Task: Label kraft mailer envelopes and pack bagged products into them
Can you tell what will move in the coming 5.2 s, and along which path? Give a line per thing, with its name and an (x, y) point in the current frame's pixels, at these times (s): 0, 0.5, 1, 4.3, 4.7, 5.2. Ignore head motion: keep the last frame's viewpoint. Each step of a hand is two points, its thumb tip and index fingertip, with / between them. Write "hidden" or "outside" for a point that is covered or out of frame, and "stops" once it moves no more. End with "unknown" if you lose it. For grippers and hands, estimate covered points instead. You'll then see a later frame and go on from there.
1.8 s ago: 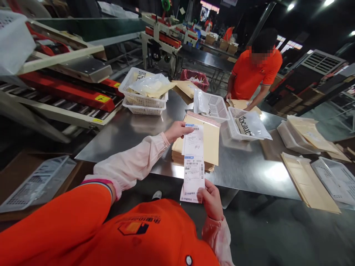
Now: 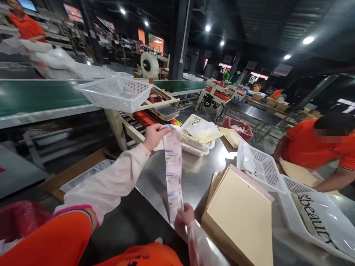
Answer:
strip of white shipping labels: (174, 174) (189, 216) outside (174, 205) (172, 222) (145, 213)
left hand: (171, 129)/(167, 131) (203, 185)/(199, 186) (235, 246)/(227, 241) (166, 164)/(171, 170) (148, 213)/(148, 209) unknown

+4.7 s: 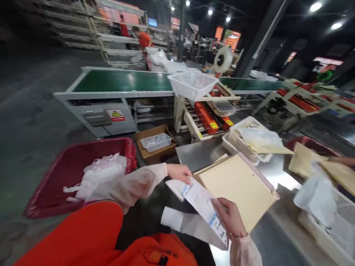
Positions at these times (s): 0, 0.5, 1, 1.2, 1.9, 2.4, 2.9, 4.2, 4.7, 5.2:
strip of white shipping labels: (204, 207) (184, 185) (187, 184) (196, 173) (186, 169) (184, 169) (189, 182) (190, 214) (207, 214) (229, 213)
kraft mailer envelope: (239, 190) (239, 190) (239, 190) (239, 190) (239, 190) (239, 190) (239, 190) (231, 189) (251, 221) outside
right hand: (212, 199)/(212, 211) (186, 175)/(189, 185) (193, 178)/(194, 189) (208, 169)/(206, 181) (209, 164)/(210, 170) (203, 166)/(205, 174) (209, 182)/(211, 183) (245, 194)/(260, 199) unknown

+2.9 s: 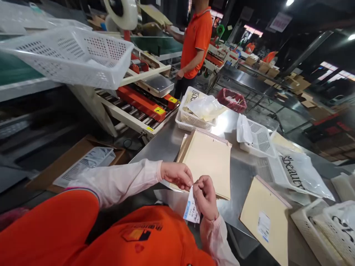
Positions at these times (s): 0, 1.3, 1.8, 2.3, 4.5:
strip of white shipping labels: (176, 201) (188, 211) (202, 200) (218, 188) (228, 210)
kraft mailer envelope: (208, 162) (206, 161) (229, 177) (270, 206) hidden
left hand: (191, 188)/(191, 187) (184, 205)/(181, 208) unknown
right hand: (195, 184)/(196, 183) (216, 158)/(225, 154) unknown

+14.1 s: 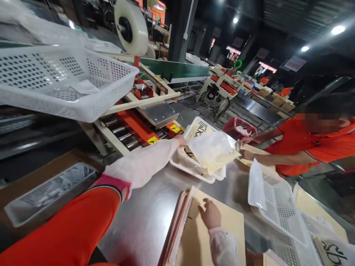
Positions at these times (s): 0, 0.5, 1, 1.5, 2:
stack of labeled kraft mailers: (208, 233) (211, 248) (215, 241) (213, 239) (211, 242)
white plastic basket of bagged products: (206, 148) (127, 194) (132, 199) (125, 203) (125, 203)
left hand: (190, 140)/(186, 140) (89, 184)/(97, 173) (98, 188)/(97, 181) (144, 181)/(136, 163) (151, 207)/(142, 171)
right hand: (201, 209)/(201, 202) (189, 248)/(192, 228) (194, 229)/(195, 225) (191, 230)/(194, 224) (191, 235)/(194, 225)

